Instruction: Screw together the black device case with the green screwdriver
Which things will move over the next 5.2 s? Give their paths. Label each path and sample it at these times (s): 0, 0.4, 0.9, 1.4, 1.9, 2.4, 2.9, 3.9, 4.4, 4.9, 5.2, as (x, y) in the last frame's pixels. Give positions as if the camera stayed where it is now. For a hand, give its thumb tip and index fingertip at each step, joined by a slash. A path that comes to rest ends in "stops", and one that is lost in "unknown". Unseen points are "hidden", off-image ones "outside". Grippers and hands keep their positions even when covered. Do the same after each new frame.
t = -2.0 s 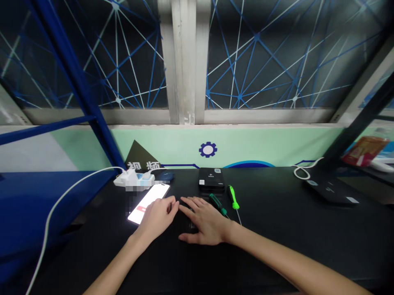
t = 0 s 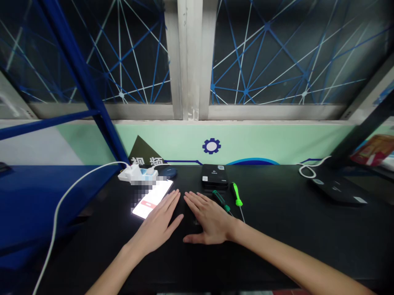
lime green and black screwdriver: (238, 202) (238, 202) (238, 202) (238, 202) (238, 202) (238, 202) (241, 197) (227, 183) (223, 185) (224, 183) (225, 182)
left hand: (182, 216)/(182, 194) (183, 215)/(184, 195) (189, 220)/(190, 194) (190, 220)/(191, 195) (190, 221)/(189, 196) (190, 224)/(189, 196) (191, 225)/(189, 196) (192, 225)/(192, 197) (192, 226)/(191, 197) (190, 227)/(189, 198) (190, 227)/(188, 201)
right hand: (185, 244)/(184, 197) (189, 222)/(186, 199) (227, 184)/(241, 195) (233, 181)/(246, 190) (235, 187)/(245, 193) (233, 194)/(242, 199) (234, 188)/(246, 197) (225, 179)/(225, 182) (222, 181)/(221, 183) (224, 180)/(223, 182) (227, 177)/(225, 179)

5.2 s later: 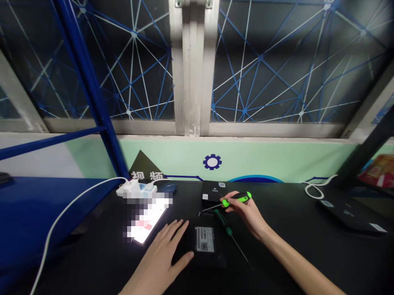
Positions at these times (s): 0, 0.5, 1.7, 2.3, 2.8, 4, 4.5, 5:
left hand: (188, 255)/(187, 222) (191, 253)/(188, 221) (197, 252)/(197, 223) (197, 252)/(199, 226) (197, 252)/(199, 229) (197, 252)/(199, 228) stops
right hand: (229, 197)/(227, 199) (234, 193)/(233, 194) (226, 198)/(225, 203) (227, 203)/(227, 205) (230, 202)/(229, 203) (224, 197)/(223, 203) (223, 197)/(222, 204) (226, 195)/(224, 201)

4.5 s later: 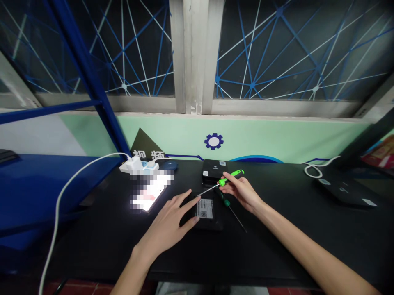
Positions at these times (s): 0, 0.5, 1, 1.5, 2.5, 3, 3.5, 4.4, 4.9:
lime green and black screwdriver: (222, 182) (224, 181) (226, 176) (222, 180) (223, 182) (224, 181) (226, 180) (237, 179) (242, 181)
right hand: (223, 173)/(221, 179) (225, 171)/(224, 177) (228, 171)/(228, 173) (223, 180)/(223, 180) (226, 176)/(225, 180) (227, 176)/(226, 178) (228, 174)/(228, 178) (238, 170)/(240, 175) (241, 168)/(246, 176)

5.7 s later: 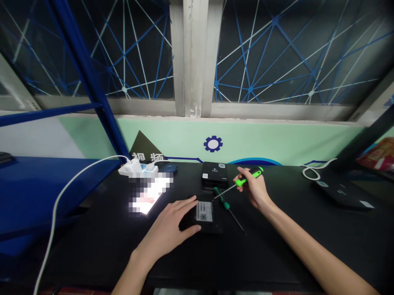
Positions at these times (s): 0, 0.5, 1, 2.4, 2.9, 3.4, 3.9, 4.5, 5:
lime green and black screwdriver: (239, 183) (236, 182) (225, 186) (231, 188) (229, 189) (231, 189) (230, 191) (231, 191) (228, 189)
black device case with large white label: (205, 215) (205, 215) (205, 215) (199, 205) (199, 205) (199, 205) (199, 205) (199, 205) (202, 213)
right hand: (237, 168)/(241, 177) (237, 169)/(239, 178) (230, 174)/(229, 182) (231, 173)/(232, 181) (229, 171)/(230, 182) (231, 173)/(233, 182) (231, 175)/(233, 185) (232, 175)/(234, 185) (231, 176)/(231, 185)

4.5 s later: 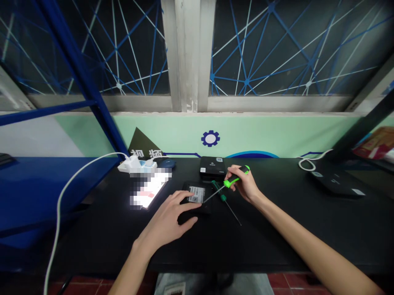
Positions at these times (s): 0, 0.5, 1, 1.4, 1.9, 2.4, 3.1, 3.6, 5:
lime green and black screwdriver: (227, 184) (224, 181) (223, 180) (224, 180) (223, 176) (210, 169) (208, 174) (210, 171) (211, 171)
black device case with large white label: (197, 197) (200, 205) (196, 204) (194, 200) (196, 201) stops
left hand: (195, 217)/(202, 205) (194, 213)/(198, 217) (191, 206)/(193, 197) (194, 216)/(192, 190) (191, 208)/(193, 191) (192, 208)/(191, 188) (192, 208)/(192, 189) unknown
right hand: (229, 168)/(230, 177) (227, 169)/(227, 177) (228, 169)/(230, 178) (229, 170)/(230, 179) (223, 166)/(230, 172) (200, 158)/(208, 164) (206, 182)/(202, 180) (207, 179)/(203, 178) (206, 180)/(207, 180)

